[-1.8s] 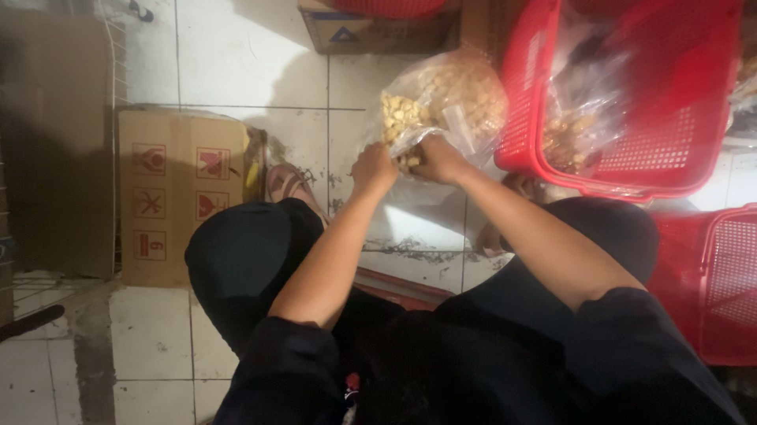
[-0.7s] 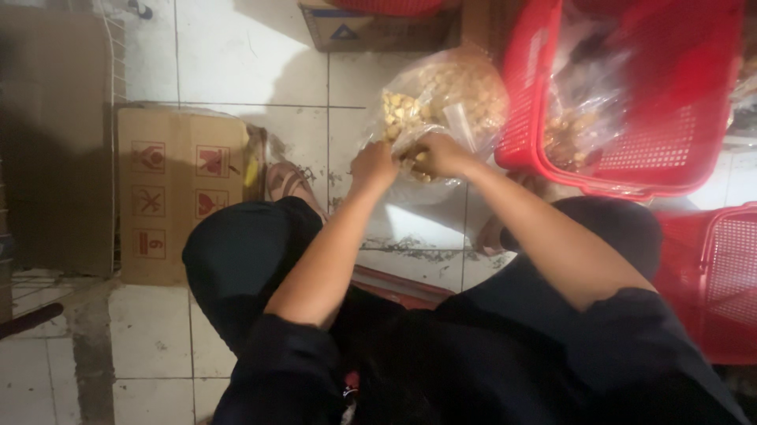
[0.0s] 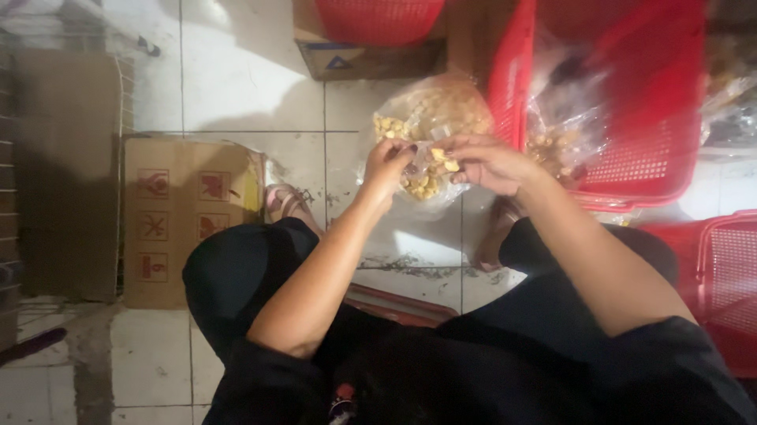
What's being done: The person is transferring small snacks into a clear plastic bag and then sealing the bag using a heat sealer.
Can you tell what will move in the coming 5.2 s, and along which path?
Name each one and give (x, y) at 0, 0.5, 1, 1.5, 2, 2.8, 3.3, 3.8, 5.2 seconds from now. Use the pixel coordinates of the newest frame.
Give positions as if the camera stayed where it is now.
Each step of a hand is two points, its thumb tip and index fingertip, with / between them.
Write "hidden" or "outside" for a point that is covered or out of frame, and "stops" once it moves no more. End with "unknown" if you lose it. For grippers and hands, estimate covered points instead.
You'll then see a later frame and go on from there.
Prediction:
small clear plastic bag: (416, 159) (418, 164) (423, 161) (430, 159) (439, 141) (435, 133) (434, 138) (430, 146) (440, 139)
handful of yellow snack pieces: (445, 159) (434, 165) (435, 156) (435, 154) (434, 152) (433, 143) (436, 141) hidden (441, 144)
left hand: (413, 150)/(411, 147) (420, 153)/(425, 146) (421, 161)/(421, 144) (420, 153)/(421, 140) (438, 162)/(430, 128) (400, 130)/(415, 123) (420, 151)/(422, 139) (399, 154)/(399, 153) (407, 131)/(408, 128)
right hand: (451, 152)/(433, 146) (442, 160)/(427, 153) (437, 167)/(425, 143) (447, 163)/(433, 136) (452, 139)/(444, 136) (464, 128)/(462, 122) (448, 150)/(444, 128) (457, 150)/(457, 145) (464, 147)/(466, 137)

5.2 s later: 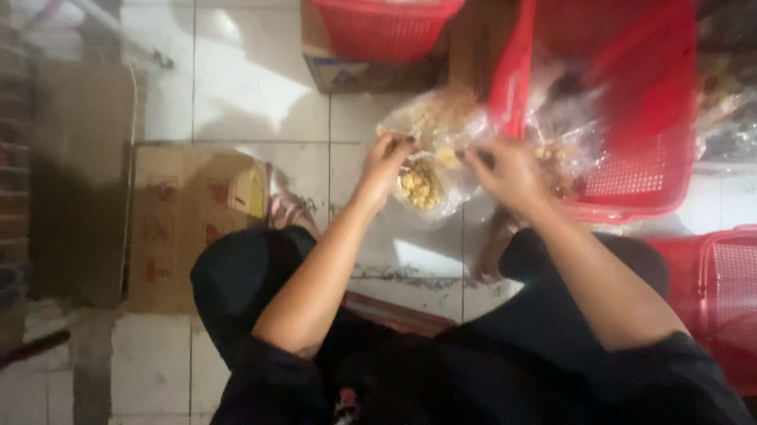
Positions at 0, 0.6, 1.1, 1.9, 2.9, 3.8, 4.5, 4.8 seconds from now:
small clear plastic bag: (445, 151) (450, 148) (454, 169) (449, 164) (450, 159) (435, 155) (450, 166) (446, 167)
handful of yellow snack pieces: (446, 156) hidden hidden hidden (464, 158) hidden hidden hidden
left hand: (412, 142)/(413, 140) (439, 169)/(443, 168) (434, 184)/(431, 196) (426, 177)/(431, 183) (435, 165)/(444, 158) (432, 157)/(434, 148) (446, 177)/(446, 165) (432, 168)/(432, 168)
right hand: (467, 158)/(470, 149) (528, 105)/(527, 104) (486, 174)/(477, 167) (480, 166)/(475, 177) (448, 178)/(438, 170) (445, 171)/(449, 159) (453, 164)/(450, 155) (450, 174)/(449, 164)

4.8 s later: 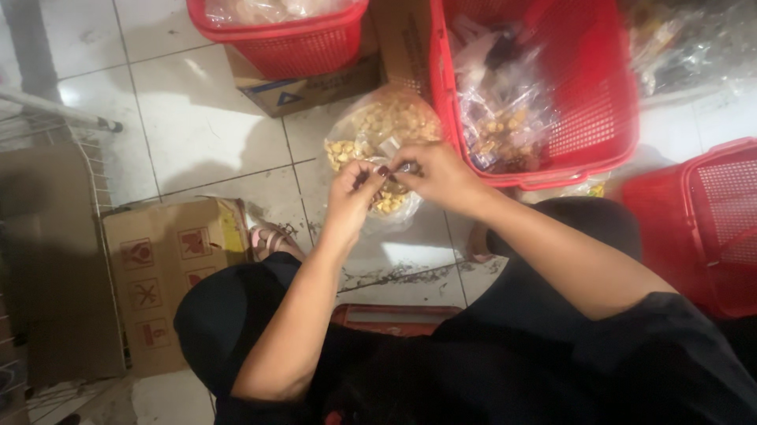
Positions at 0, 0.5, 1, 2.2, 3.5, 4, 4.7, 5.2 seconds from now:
small clear plastic bag: (393, 171) (386, 169) (410, 173) (404, 171) (533, 61) hidden hidden hidden
stack of empty clear plastic bags: (389, 148) (389, 148) (389, 148) (389, 148) (389, 148) (398, 166) (392, 154) (377, 150)
left hand: (381, 175)/(381, 175) (381, 177)/(382, 167) (408, 186)/(409, 169) (391, 163)/(388, 166) (290, 180)/(301, 168) (230, 336)/(245, 321) (360, 153)/(354, 136) (388, 172)/(386, 157)
right hand: (397, 177)/(393, 168) (398, 176)/(391, 166) (419, 176)/(409, 154) (408, 185)/(412, 174) (522, 77)/(535, 45) (413, 156)/(405, 140) (403, 128)/(400, 122) (391, 154)/(386, 136)

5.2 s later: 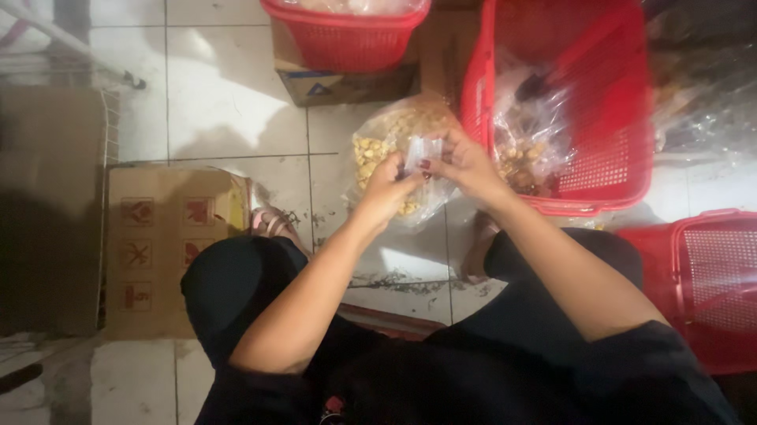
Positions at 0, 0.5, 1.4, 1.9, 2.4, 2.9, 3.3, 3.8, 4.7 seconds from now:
small clear plastic bag: (422, 156) (429, 135) (398, 125) (407, 139) (402, 163) (403, 153) (414, 151) (419, 157) (423, 170)
stack of empty clear plastic bags: (426, 153) (447, 156) (419, 143) (431, 190) stops
left hand: (422, 177)/(421, 163) (418, 166)/(417, 163) (392, 143)/(395, 133) (400, 152)/(400, 146) (380, 142)/(377, 133) (375, 133)/(373, 121) (397, 148)/(395, 131) (409, 158)/(413, 160) (416, 169)/(416, 185)
right hand: (430, 161)/(428, 143) (470, 134)/(462, 141) (448, 149)/(439, 133) (426, 142)/(422, 133) (426, 158)/(420, 148) (425, 163)/(420, 158) (431, 152)/(426, 153) (425, 153)/(422, 152) (408, 168)/(410, 157)

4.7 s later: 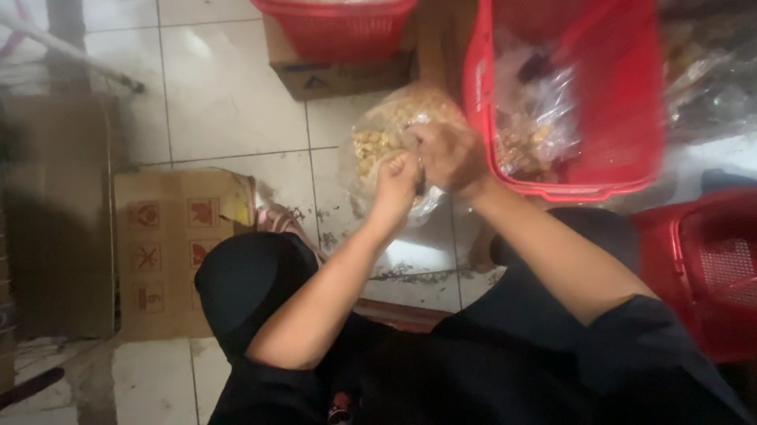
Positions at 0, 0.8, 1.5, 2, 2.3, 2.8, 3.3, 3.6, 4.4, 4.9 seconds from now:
small clear plastic bag: (419, 159) (420, 150) (423, 146) (420, 146) (415, 152) (418, 145) (409, 146) (419, 148) (416, 142) (401, 150)
left hand: (413, 159)/(413, 175) (407, 147)/(410, 171) (420, 159)/(421, 161) (417, 149)/(410, 157) (406, 139)/(402, 155) (414, 152)/(404, 148) (395, 144)/(395, 134) (418, 161)/(419, 158) (403, 156)/(404, 146) (393, 142)/(386, 138)
right hand: (403, 159)/(404, 148) (399, 186)/(388, 182) (432, 128)/(424, 113) (428, 135)/(425, 123) (412, 155)/(416, 147) (428, 136)/(422, 128) (421, 155)/(422, 142) (426, 148)/(428, 139) (422, 148)/(423, 131) (405, 152)/(399, 140)

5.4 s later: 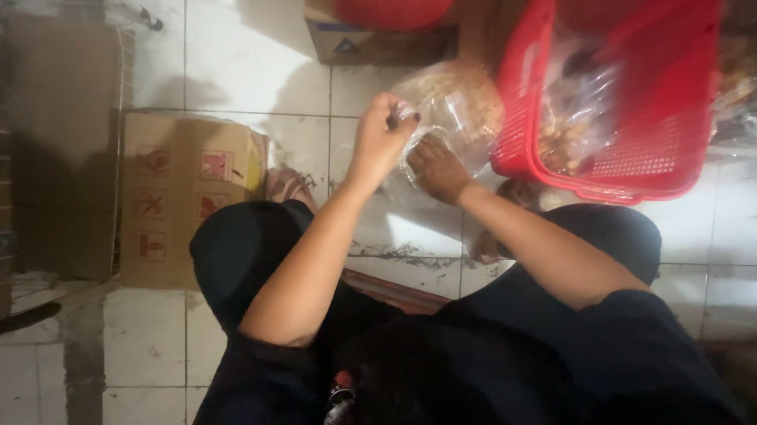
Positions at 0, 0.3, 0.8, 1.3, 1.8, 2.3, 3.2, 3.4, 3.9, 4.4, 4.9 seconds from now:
small clear plastic bag: (407, 118) (410, 121) (415, 124) (415, 124) (431, 147) (433, 150) (433, 152) (432, 152) (433, 151) stops
handful of yellow snack pieces: hidden hidden hidden (445, 153) (455, 145) (471, 130) (462, 150) (458, 151) (465, 145) (465, 142) (481, 140)
left hand: (416, 117)/(404, 111) (419, 121)/(409, 112) (423, 124)/(411, 118) (417, 123)/(410, 120) (425, 135)/(428, 136) (427, 135)/(432, 135) (431, 134)/(434, 137) (429, 135)/(435, 135) (426, 133)/(431, 137) stops
right hand: (418, 174)/(413, 159) (432, 179)/(423, 154) (426, 171)/(419, 163) (446, 172)/(441, 148) (450, 166)/(446, 144) (470, 146)/(462, 135) (457, 172)/(461, 157) (454, 172)/(451, 160) (462, 155)/(446, 148) (457, 157)/(446, 145) (468, 148)/(460, 139)

